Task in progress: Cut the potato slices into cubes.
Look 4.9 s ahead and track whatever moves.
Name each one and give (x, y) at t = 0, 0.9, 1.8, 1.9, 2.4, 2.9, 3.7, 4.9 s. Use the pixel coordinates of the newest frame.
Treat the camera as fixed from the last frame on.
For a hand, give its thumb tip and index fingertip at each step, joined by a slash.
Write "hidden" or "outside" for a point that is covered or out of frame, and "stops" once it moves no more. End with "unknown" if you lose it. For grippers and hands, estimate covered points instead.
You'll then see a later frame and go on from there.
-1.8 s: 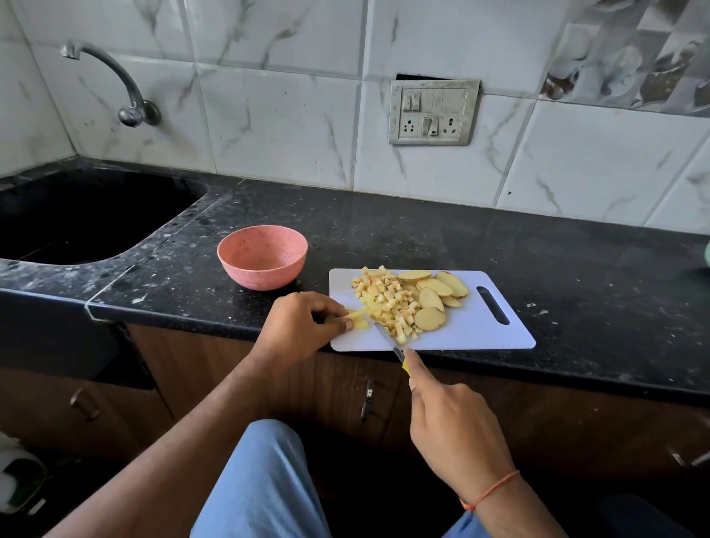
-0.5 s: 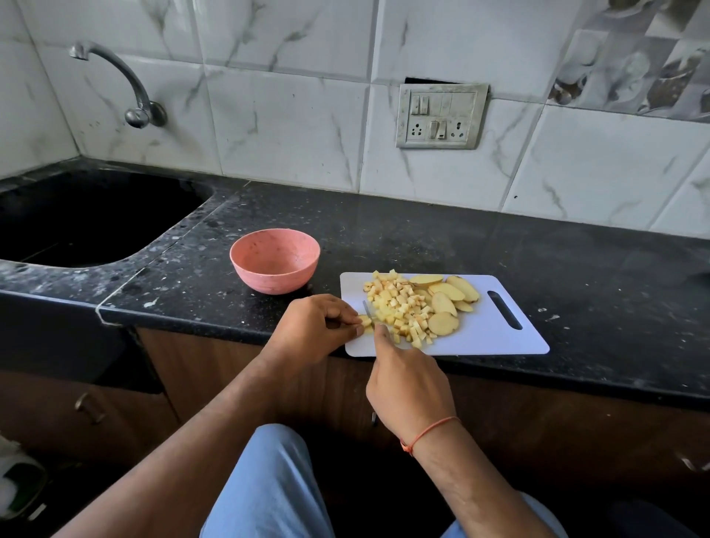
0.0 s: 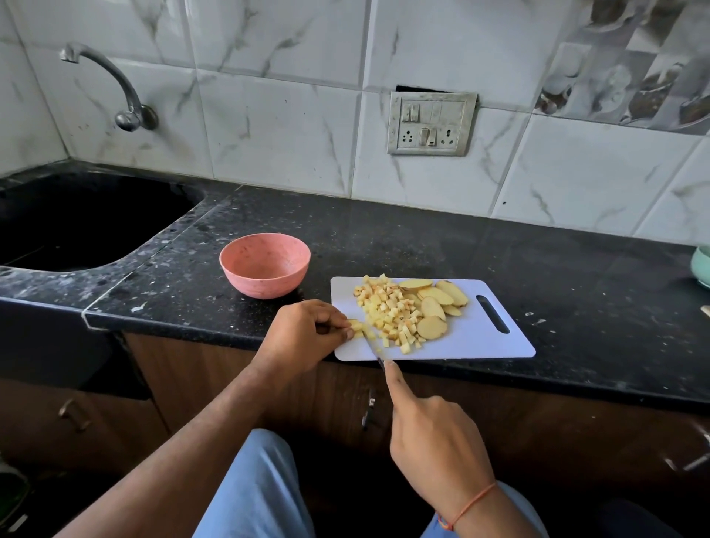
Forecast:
yellow-handled knife: (379, 359) (371, 339) (376, 360) (385, 357) (377, 336) (356, 329) (384, 351) (346, 323)
left hand: (349, 334)/(349, 327) (348, 334)/(345, 325) (349, 333)/(344, 326) (349, 332)/(344, 323) (346, 327)/(345, 320) (346, 329)/(344, 319) (341, 328)/(344, 317) (339, 323)/(338, 323)
right hand: (398, 394)/(393, 338) (382, 359)/(380, 318) (396, 398)/(390, 340) (403, 388)/(399, 334) (389, 360)/(389, 317) (371, 362)/(367, 317) (398, 378)/(396, 328) (362, 357)/(355, 313)

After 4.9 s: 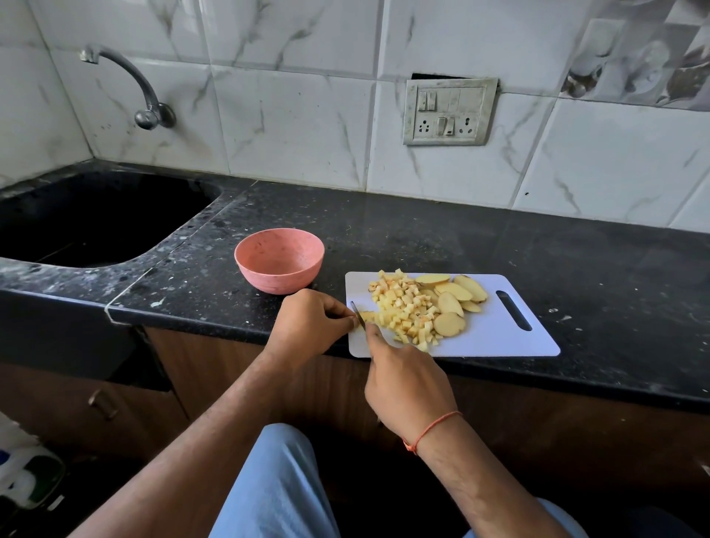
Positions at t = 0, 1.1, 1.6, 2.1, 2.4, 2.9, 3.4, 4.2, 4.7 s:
yellow-handled knife: (361, 319) (508, 273) (510, 273) stops
left hand: (353, 319)/(353, 319) (371, 312)/(367, 308) (379, 285)/(389, 280) (375, 313)/(378, 306) (397, 283)/(404, 271) (389, 278)/(391, 280) (388, 270)/(400, 259) (448, 303)/(428, 261) (465, 329)/(463, 310)
right hand: (376, 354)/(370, 309) (521, 291)/(515, 265) (523, 292)/(518, 266) stops

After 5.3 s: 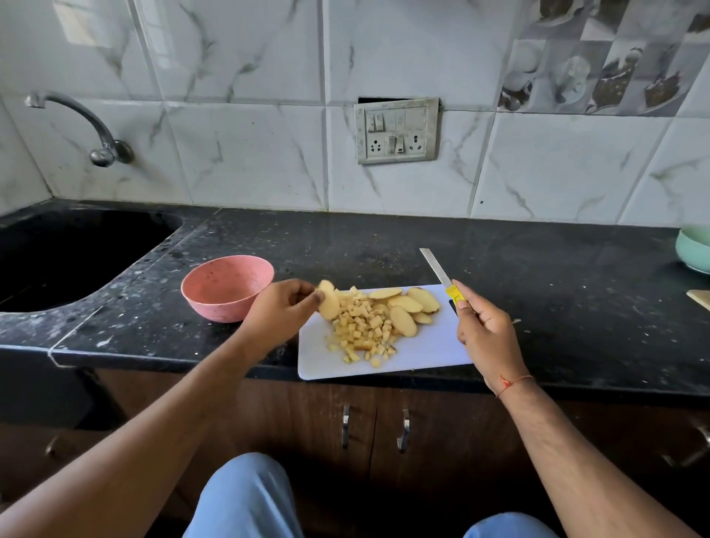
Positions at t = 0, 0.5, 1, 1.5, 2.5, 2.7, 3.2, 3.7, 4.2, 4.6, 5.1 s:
yellow-handled knife: (448, 285) (346, 361) (364, 348) (357, 343) (344, 347) (338, 345) (330, 353) stops
round potato slice: (327, 301) (312, 323) (319, 339) (320, 337) (321, 338) stops
left hand: (322, 292)/(320, 302) (303, 319)/(309, 316) (312, 329)/(314, 324) (320, 350)/(316, 318) (321, 356)/(316, 323) (321, 357)/(313, 329) (325, 350)/(316, 330) (318, 358)/(316, 340) stops
right hand: (463, 303)/(456, 278) (372, 387)/(358, 354) (386, 366)/(373, 330) (375, 356)/(363, 324) (357, 357)/(351, 325) (349, 357)/(343, 323) (341, 369)/(340, 330) (337, 374)/(337, 331) (343, 367)/(340, 325) (344, 369)/(340, 327) (341, 378)/(340, 334)

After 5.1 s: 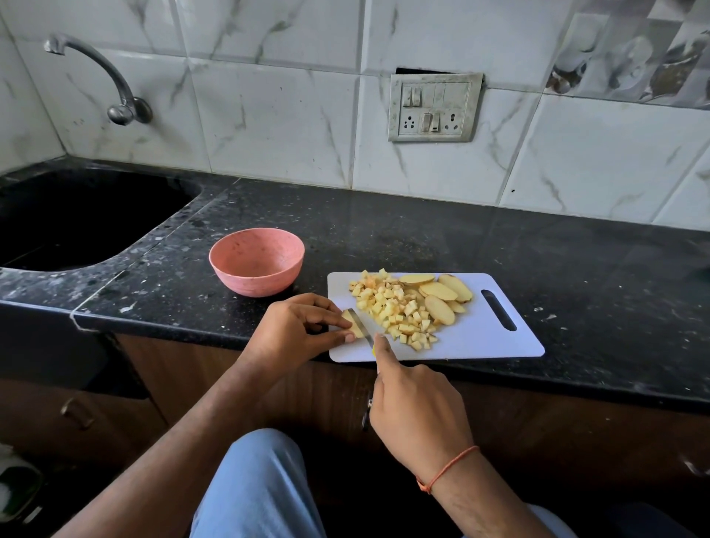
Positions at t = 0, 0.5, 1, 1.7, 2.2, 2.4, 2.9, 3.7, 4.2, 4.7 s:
yellow-handled knife: (368, 338) (358, 322) (370, 343) (379, 339) (359, 334) (360, 334) (362, 328) (395, 330) (381, 341) (385, 331)
round potato slice: (353, 325) (352, 324) (354, 327) (356, 326) (356, 325) (356, 326) (356, 324) (357, 323) (337, 323) (343, 321)
left hand: (350, 336)/(349, 321) (350, 335)/(348, 321) (351, 339)/(349, 324) (351, 340)/(345, 325) (349, 338)/(347, 322) (346, 337)/(347, 327) (358, 359)/(346, 330) (355, 332)/(362, 310) (343, 334)/(337, 313) (343, 332)/(345, 302)
right hand: (379, 364)/(378, 318) (379, 355)/(369, 307) (392, 376)/(382, 325) (394, 368)/(389, 311) (384, 365)/(368, 314) (386, 368)/(367, 316) (388, 365)/(362, 314) (409, 364)/(402, 315) (398, 364)/(390, 319) (402, 358)/(396, 318)

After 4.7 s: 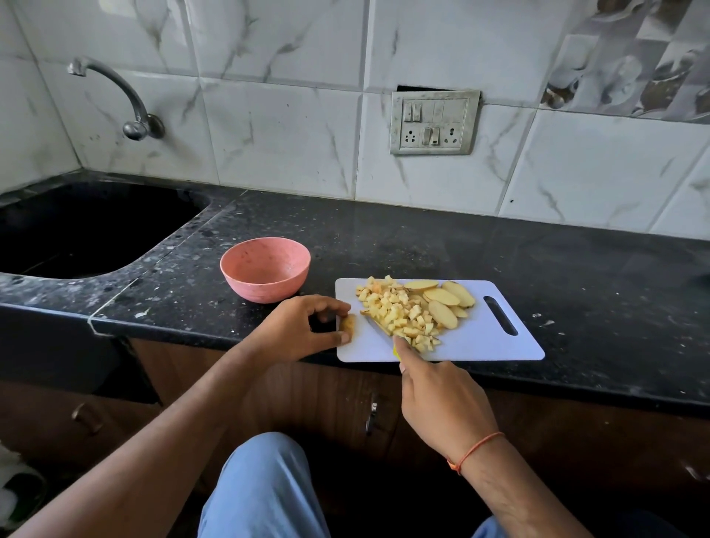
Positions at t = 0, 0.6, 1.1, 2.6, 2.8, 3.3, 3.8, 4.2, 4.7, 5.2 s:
yellow-handled knife: (388, 335) (368, 334) (361, 324) (381, 362) (400, 362) (393, 344) (372, 336) (359, 322) (389, 353) (363, 331)
left hand: (347, 337)/(350, 307) (331, 353)/(342, 326) (338, 357)/(347, 327) (351, 359)/(350, 327) (348, 335)/(357, 314) (351, 330)/(349, 316) (353, 330)/(347, 319) (353, 329)/(348, 319) (355, 329)/(351, 315) (350, 329)/(345, 320)
right hand: (404, 361)/(398, 323) (377, 353)/(377, 313) (374, 349)/(369, 309) (411, 398)/(396, 344) (421, 388)/(414, 335) (405, 363)/(399, 322) (382, 355)/(379, 317) (371, 355)/(368, 311) (401, 373)/(397, 328) (376, 358)/(374, 314)

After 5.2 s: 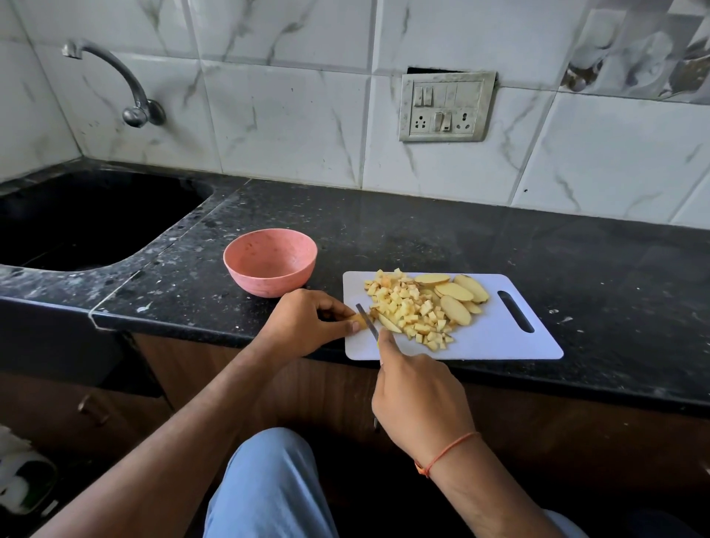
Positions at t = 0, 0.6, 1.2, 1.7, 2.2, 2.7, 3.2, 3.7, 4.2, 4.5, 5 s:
yellow-handled knife: (373, 328) (389, 353) (378, 334) (360, 316) (402, 350) (376, 332) (359, 321) (375, 345) (440, 303) (488, 275) (491, 274)
round potato slice: (359, 322) (364, 319) (360, 319) (363, 319) (362, 318) (360, 320) (363, 318) (364, 318) (367, 314) (367, 306) (372, 289)
left hand: (358, 326)/(354, 315) (361, 323)/(354, 314) (358, 325)/(351, 315) (357, 324)/(352, 315) (358, 324)/(355, 312) (355, 325)/(350, 316) (352, 323)/(350, 316) (355, 322)/(350, 315) (356, 316)/(353, 310) (358, 303)/(356, 300) (363, 292)/(369, 284)
right hand: (387, 357)/(385, 311) (409, 383)/(403, 330) (388, 355)/(385, 312) (382, 357)/(373, 307) (413, 368)/(411, 326) (386, 355)/(383, 311) (379, 354)/(373, 308) (400, 383)/(387, 328) (455, 325)/(444, 288) (502, 296)/(493, 268) (507, 294)/(498, 267)

